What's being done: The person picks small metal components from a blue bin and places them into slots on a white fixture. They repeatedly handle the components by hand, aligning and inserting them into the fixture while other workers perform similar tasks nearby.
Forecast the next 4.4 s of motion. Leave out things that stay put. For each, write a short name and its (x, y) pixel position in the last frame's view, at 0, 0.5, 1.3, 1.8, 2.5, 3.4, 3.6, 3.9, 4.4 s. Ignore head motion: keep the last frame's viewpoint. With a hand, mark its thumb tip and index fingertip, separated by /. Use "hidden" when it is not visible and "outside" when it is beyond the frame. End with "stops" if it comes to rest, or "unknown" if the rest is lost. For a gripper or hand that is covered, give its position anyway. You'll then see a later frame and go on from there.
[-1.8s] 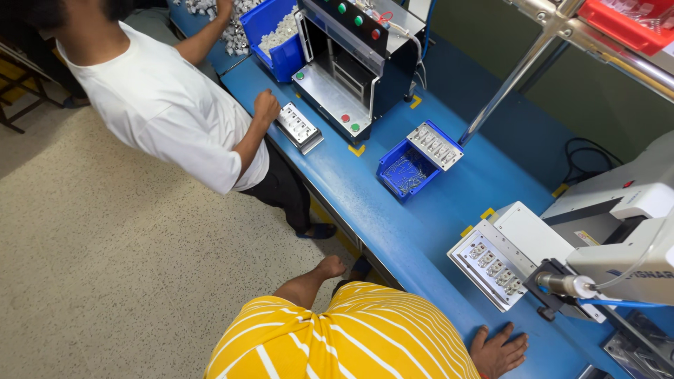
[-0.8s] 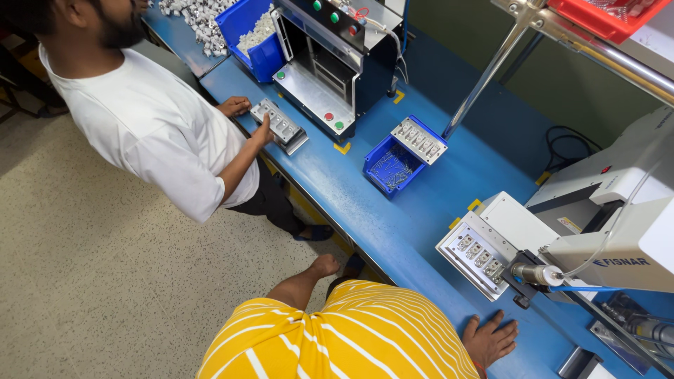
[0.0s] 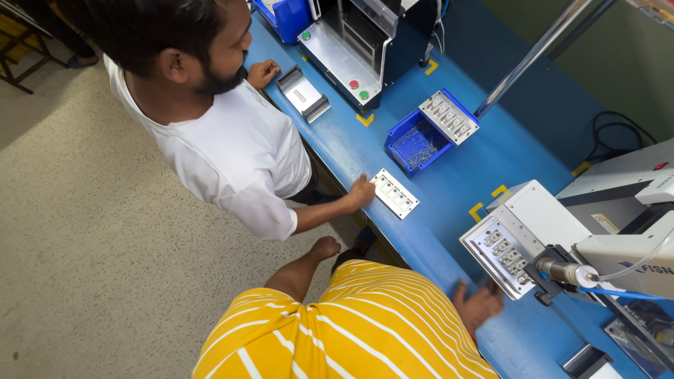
white slotted fixture plate: (394, 193) (387, 183) (413, 205) (507, 360) outside stops
bunch of small metal screws: hidden hidden hidden hidden (412, 254) (436, 280) (437, 275) (439, 275) (454, 282)
left hand: (342, 246)/(339, 249) (330, 240)/(328, 245) (338, 226)/(334, 230) (331, 241)/(331, 248) (415, 250)/(427, 246) (437, 280)/(456, 273) (440, 279)/(454, 274) (441, 278)/(454, 273) (450, 281)/(458, 278)
right hand: (459, 280)/(494, 274) (392, 215)/(404, 185) (415, 234)/(424, 213) outside/(518, 370) (448, 306)/(449, 300) (443, 291)/(448, 284) (443, 291)/(449, 285) (446, 286)/(452, 284) (457, 287)/(462, 289)

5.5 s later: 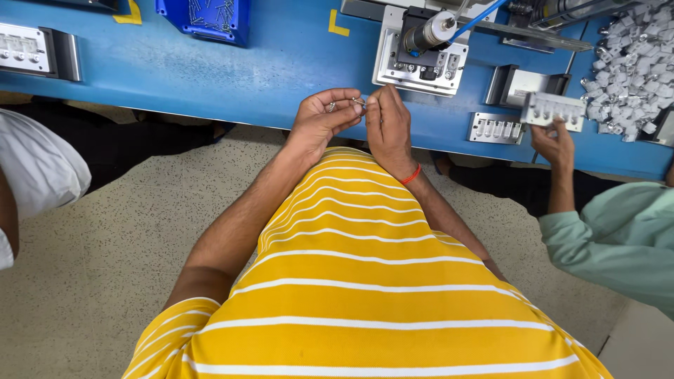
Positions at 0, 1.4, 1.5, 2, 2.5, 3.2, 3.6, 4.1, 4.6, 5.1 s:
bunch of small metal screws: (345, 103) (319, 113) (317, 114) (311, 114) (314, 111) (329, 113) (318, 115) (323, 112) (328, 110) (340, 106)
left hand: (355, 109)/(357, 95) (323, 113)/(327, 98) (321, 114)/(324, 98) (316, 113)/(318, 97) (322, 111)/(323, 92) (338, 112)/(341, 96) (320, 114)/(324, 95) (325, 113)/(328, 88) (329, 109)/(336, 90) (341, 113)/(348, 110)
right hand: (370, 96)/(373, 105) (428, 62)/(430, 59) (421, 57)/(421, 54) (411, 61)/(411, 59) (398, 70)/(400, 58) (373, 92)/(374, 87) (394, 61)/(398, 56) (370, 81)/(373, 64) (338, 116)/(336, 106) (343, 103)/(345, 97)

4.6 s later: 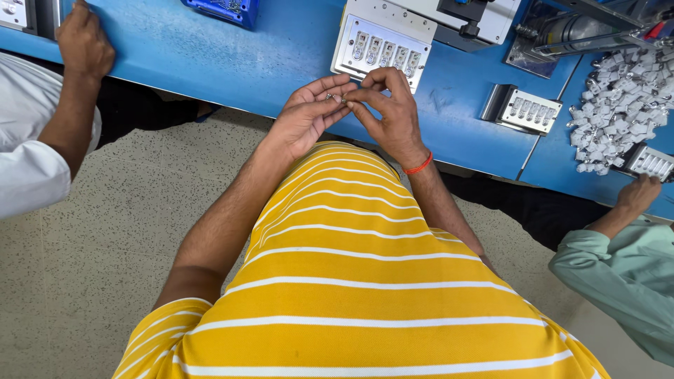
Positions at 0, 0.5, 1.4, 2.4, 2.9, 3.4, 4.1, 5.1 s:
bunch of small metal screws: (336, 98) (350, 96) (343, 88) (344, 92) (340, 94) (331, 93) (356, 81) (366, 46)
left hand: (338, 98)/(346, 78) (349, 104)/(356, 101) (342, 91)/(353, 94) (342, 97)/(347, 101) (339, 92)/(349, 98) (332, 94)/(340, 98) (341, 87)/(351, 88) (309, 92)/(317, 87)
right hand: (349, 107)/(349, 96) (354, 93)/(357, 87) (396, 56)/(403, 53) (349, 98)/(349, 83) (371, 79)/(368, 78) (381, 49)/(386, 44) (360, 82)/(362, 68) (373, 43)/(375, 34)

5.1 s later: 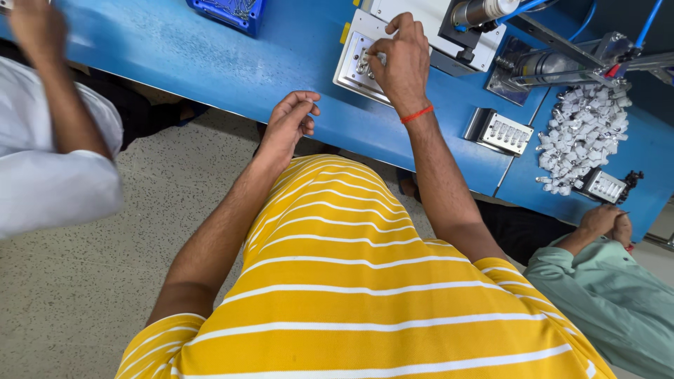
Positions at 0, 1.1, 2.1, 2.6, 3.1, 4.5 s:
white slotted fixture plate: (379, 71) (328, 61) outside hidden hidden hidden
white slotted fixture plate: (507, 134) (507, 134) (507, 134) (507, 134) (507, 134) (405, 103)
left hand: (310, 104)/(318, 100) (341, 88)/(349, 85) outside outside outside outside
right hand: (372, 63)/(374, 55) (326, 95)/(338, 39) (373, 146)/(376, 127) (386, 168)/(392, 154) (411, 173)/(417, 159) (389, 131)/(410, 65)

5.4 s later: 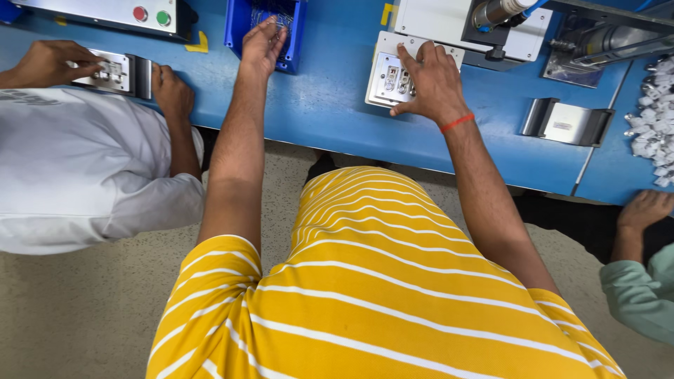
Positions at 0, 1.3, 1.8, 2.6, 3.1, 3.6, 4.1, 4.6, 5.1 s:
white slotted fixture plate: (409, 82) (382, 76) stops
bunch of small metal screws: (274, 31) (329, 151) (333, 122) hidden hidden hidden hidden hidden hidden
left hand: (274, 22)/(275, 18) (329, 145)/(331, 137) (326, 113)/(330, 109) (300, 147)/(301, 156) (267, 150)/(280, 159) (243, 147)/(262, 140) (249, 147)/(266, 140) (243, 146)/(261, 138) (239, 150)/(257, 139)
right hand: (393, 119)/(401, 46) outside (468, 138)/(494, 122) (491, 126)/(514, 120) (497, 123)/(515, 124) (479, 106)/(494, 113) (483, 109)/(500, 111) (487, 103)/(503, 108) (478, 101)/(495, 105)

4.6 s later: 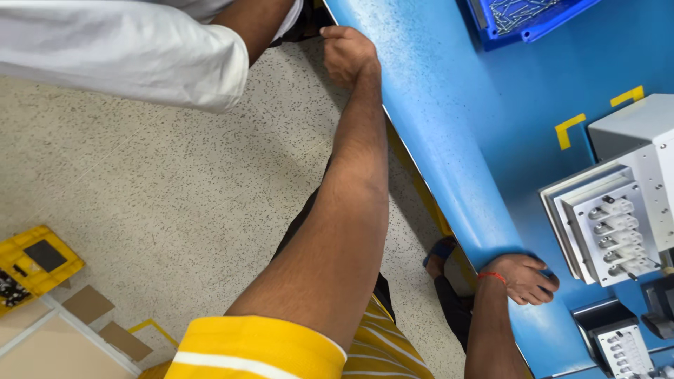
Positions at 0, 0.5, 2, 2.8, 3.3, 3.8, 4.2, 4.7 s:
right hand: (551, 265)/(554, 282) (546, 254)/(552, 273) (529, 256)/(534, 270) (523, 260)/(525, 273) (523, 265)/(527, 280) (528, 267)/(535, 283) (545, 271)/(554, 289) (519, 262)/(550, 277)

